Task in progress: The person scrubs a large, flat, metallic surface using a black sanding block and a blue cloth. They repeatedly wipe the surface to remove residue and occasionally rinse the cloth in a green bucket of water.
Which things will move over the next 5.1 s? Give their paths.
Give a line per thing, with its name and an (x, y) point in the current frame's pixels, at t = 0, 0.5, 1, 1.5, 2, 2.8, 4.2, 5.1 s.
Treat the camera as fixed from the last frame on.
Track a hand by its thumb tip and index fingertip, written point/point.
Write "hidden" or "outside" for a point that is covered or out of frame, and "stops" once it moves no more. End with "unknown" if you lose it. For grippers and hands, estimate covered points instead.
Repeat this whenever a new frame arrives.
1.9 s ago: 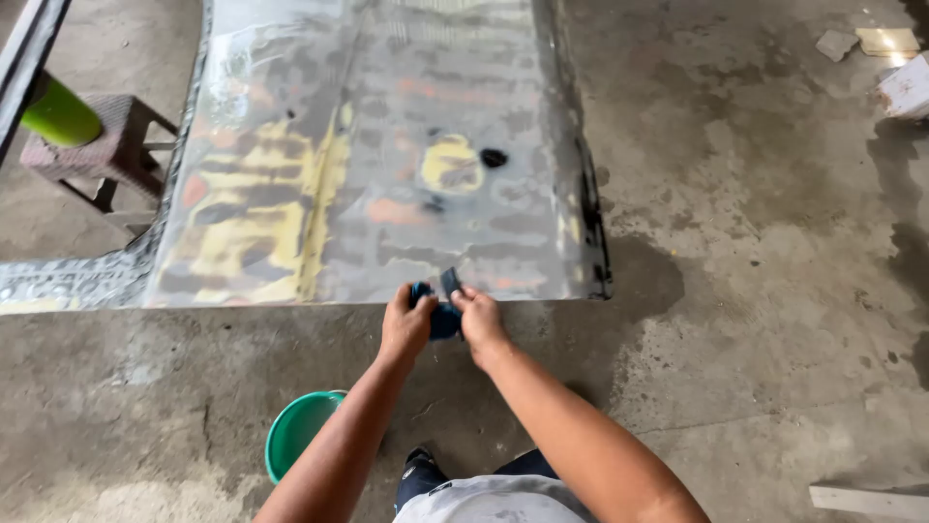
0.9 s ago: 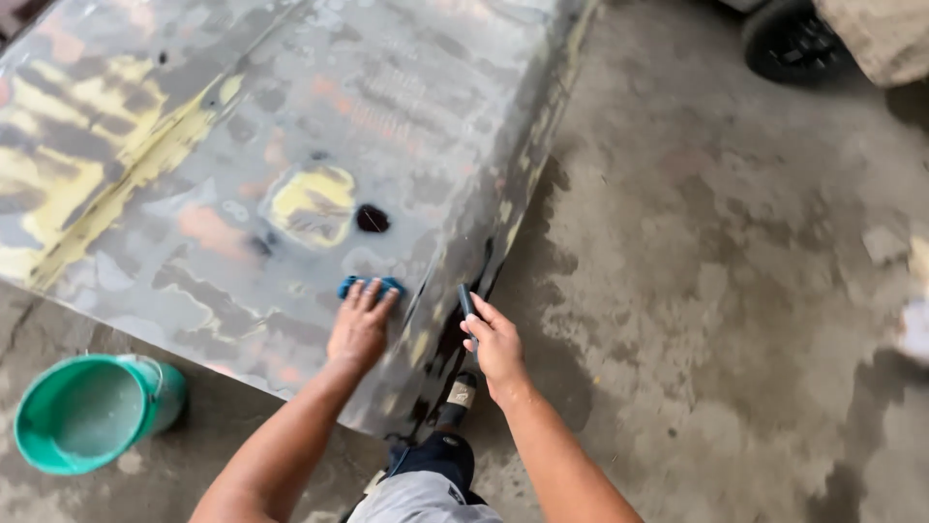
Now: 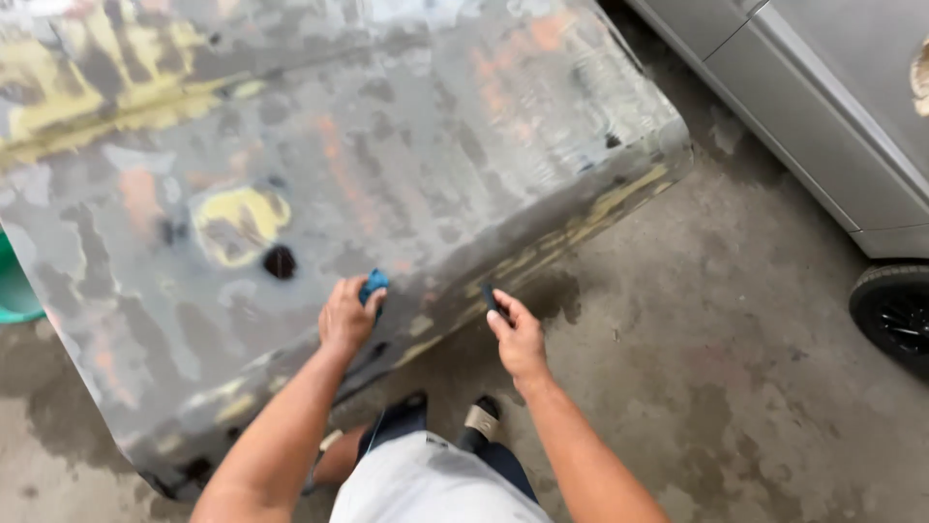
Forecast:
blue cloth: (372, 288) (478, 128) (457, 150) (460, 33) outside (450, 95) (538, 78) (364, 149)
black sanding block: (495, 305) (556, 196) (602, 142) (571, 71) (559, 57) (564, 38) (566, 42) (448, 120)
left hand: (383, 292)/(366, 280) (474, 121)/(454, 113) (449, 140)/(445, 143) (455, 26)/(453, 37) outside (483, 110)/(459, 80) (560, 96)/(551, 71) (395, 141)/(355, 139)
right hand: (491, 315)/(493, 295) (555, 204)/(554, 185) (603, 151)/(601, 135) (578, 80)/(568, 68) (566, 62)/(553, 55) (567, 52)/(562, 35) (568, 53)/(564, 37) (470, 143)/(450, 116)

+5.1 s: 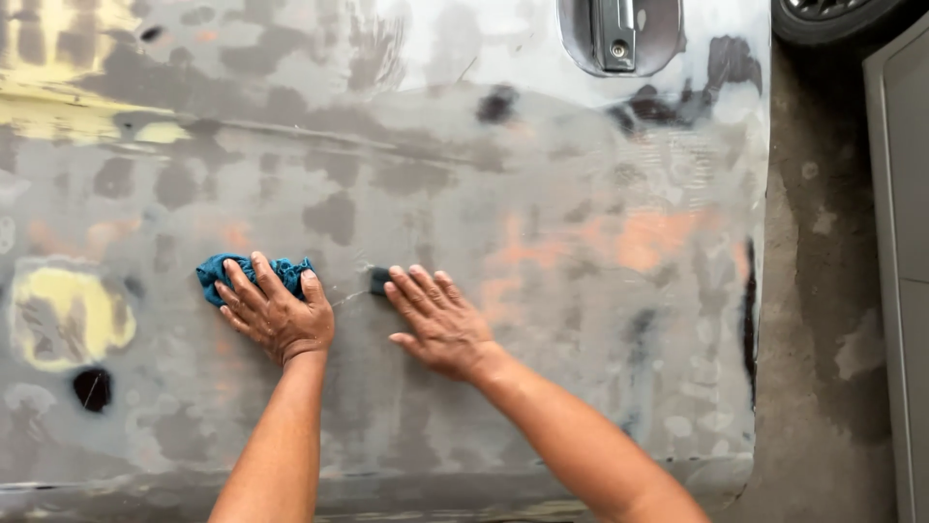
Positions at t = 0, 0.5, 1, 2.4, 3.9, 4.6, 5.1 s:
blue cloth: (251, 278) (253, 279) (250, 275) (244, 275) (232, 276) (233, 282) (289, 258)
black sanding block: (389, 283) (387, 297) (481, 197) (344, 320) (690, 231) (510, 197) (545, 202)
left hand: (309, 274)/(252, 254) (308, 275)/(251, 253) (309, 273)/(252, 252) (301, 274)/(243, 252) (291, 272)/(230, 250) (291, 278)/(231, 255) (341, 279)/(302, 236)
right hand: (397, 333)/(396, 279) (397, 353)/(395, 294) (444, 247)/(471, 198) (373, 344)/(347, 322) (656, 245)/(669, 221) (499, 223)/(496, 193) (525, 221)/(528, 192)

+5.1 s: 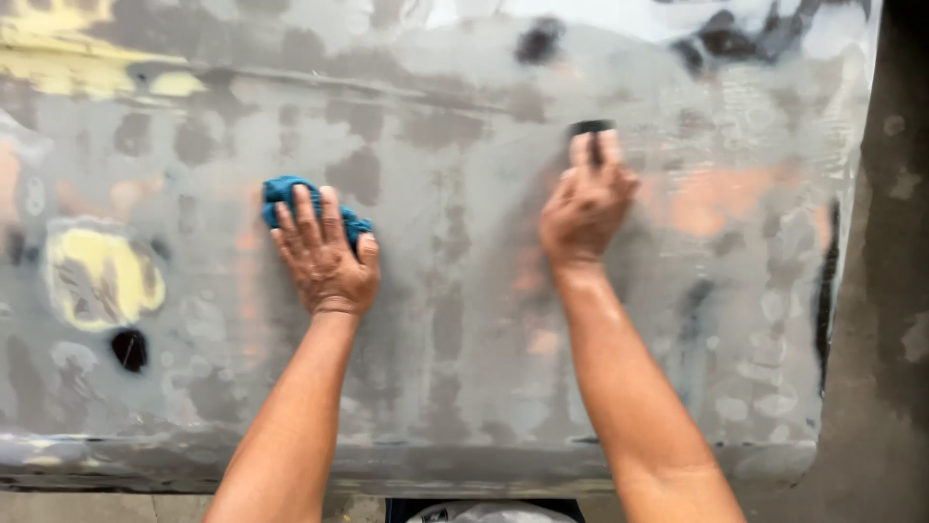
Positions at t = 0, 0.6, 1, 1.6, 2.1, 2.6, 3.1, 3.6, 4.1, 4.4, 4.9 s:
blue cloth: (312, 214) (356, 194) (356, 186) (357, 187) (356, 186) (359, 181) (469, 177) (471, 180) (473, 172) (482, 177) (484, 172)
black sanding block: (592, 142) (650, 147) (642, 139) (747, 120) (651, 148) (518, 235) (592, 225) (561, 227) (550, 212) (845, 174) (812, 135)
left hand: (367, 236)/(324, 189) (408, 207)/(360, 165) (407, 201)/(359, 160) (405, 202)/(359, 158) (405, 203)/(360, 159) (407, 201)/(364, 153) (528, 221)/(507, 159) (520, 224)/(508, 166) (516, 215)/(508, 159) (519, 215)/(513, 159) (524, 214)/(515, 157)
right hand: (568, 166)/(572, 131) (631, 173)/(634, 143) (633, 172)/(634, 139) (728, 145)/(745, 113) (659, 180)/(647, 146) (534, 269)/(516, 240) (608, 254)/(587, 231) (583, 262)/(568, 230) (570, 242)/(557, 208) (804, 185)/(828, 156) (786, 157)/(811, 130)

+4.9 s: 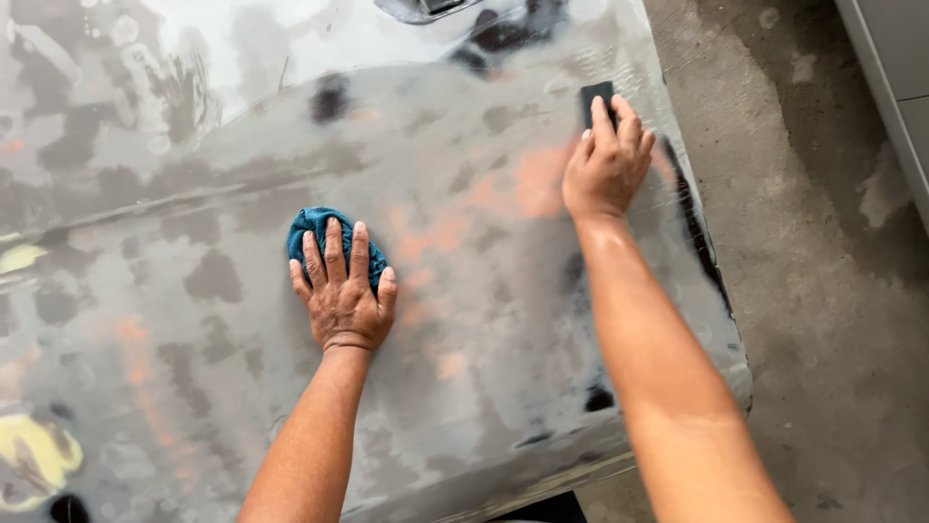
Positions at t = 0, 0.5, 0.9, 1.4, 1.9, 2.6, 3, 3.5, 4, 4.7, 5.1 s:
blue cloth: (334, 248) (334, 246) (340, 247) (342, 246) (336, 250) (330, 254) (330, 255) (334, 255) (356, 249) (362, 245) (364, 244)
black sanding block: (599, 106) (660, 135) (617, 235) (635, 278) (470, 215) (465, 332) (474, 220) (508, 216) (481, 203) (457, 277) (419, 268)
left hand: (388, 270)/(359, 224) (388, 269)/(359, 223) (393, 266)/(364, 223) (391, 266)/(362, 223) (392, 268)/(361, 225) (387, 274)/(357, 229) (386, 275)/(356, 229) (407, 278)/(367, 226) (418, 292)/(393, 231) (411, 281)/(388, 227) (409, 281)/(388, 226)
right hand: (589, 132)/(597, 102) (652, 161)/(655, 130) (628, 257)/(618, 234) (628, 297)/(629, 267) (494, 245)/(471, 220) (500, 352)/(469, 334) (489, 259)/(471, 230) (505, 248)/(502, 217) (485, 240)/(474, 209) (489, 291)/(462, 267) (434, 292)/(415, 266)

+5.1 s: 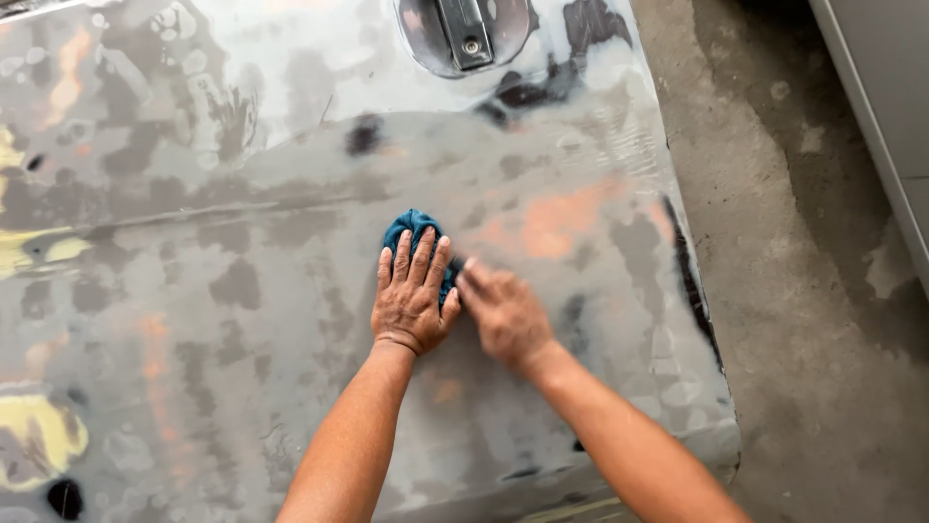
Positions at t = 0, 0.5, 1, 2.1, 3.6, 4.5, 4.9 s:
blue cloth: (418, 251) (416, 246) (420, 243) (432, 241) (433, 236) (530, 407) (782, 388)
black sanding block: (467, 279) (460, 197) (497, 261) (533, 333) (705, 308) (725, 382) (864, 398)
left hand: (454, 290)/(441, 237) (456, 287)/(442, 234) (455, 285)/(443, 231) (461, 278)/(449, 226) (466, 272)/(452, 220) (577, 453)/(554, 395) (843, 451)/(822, 395)
right hand: (478, 303)/(464, 277) (475, 225)/(465, 197) (520, 295)/(506, 264) (554, 363)/(538, 338) (686, 328)/(702, 304) (721, 408)/(726, 378) (865, 421)/(864, 388)

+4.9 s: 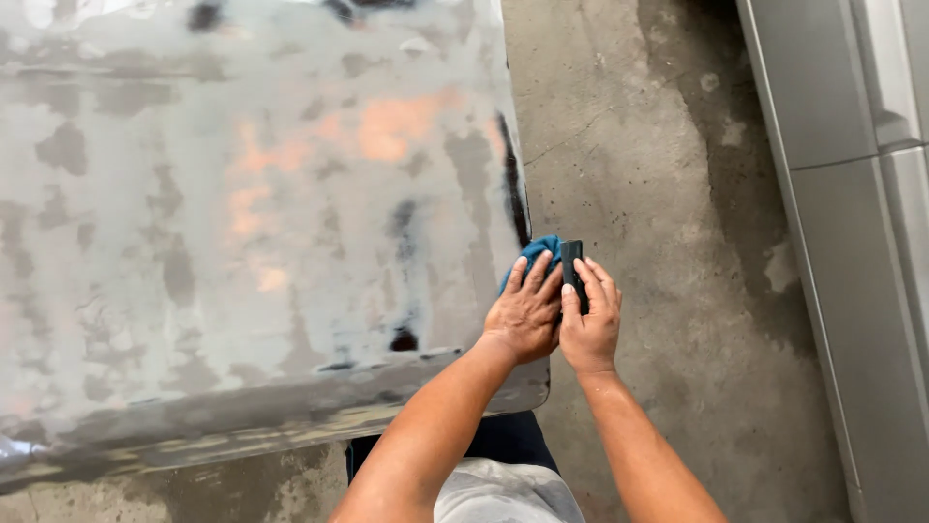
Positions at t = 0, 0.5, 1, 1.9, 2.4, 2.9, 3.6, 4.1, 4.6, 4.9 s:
blue cloth: (536, 266) (319, 292) (471, 141) (163, 174) (161, 164) (157, 166) (145, 164) (140, 162) (158, 165) (247, 97)
black sanding block: (573, 270) (496, 264) (501, 252) (319, 197) (415, 113) (476, 71) (397, 54) (476, 56) (366, 147) (475, 167)
left hand: (562, 319)/(564, 276) (367, 310)/(324, 276) (494, 183)/(501, 138) (215, 186)/(163, 152) (218, 176)/(162, 142) (216, 179)/(159, 142) (204, 177)/(146, 140) (204, 178)/(147, 141) (216, 180)/(160, 144) (305, 126)/(261, 75)
right hand: (568, 287)/(577, 263) (501, 295)/(491, 266) (498, 280)/(500, 251) (348, 221)/(320, 202) (408, 131)/(408, 116) (457, 84)/(459, 69) (389, 74)/(391, 55) (453, 76)/(449, 62) (378, 169)/(363, 149) (470, 186)/(472, 166)

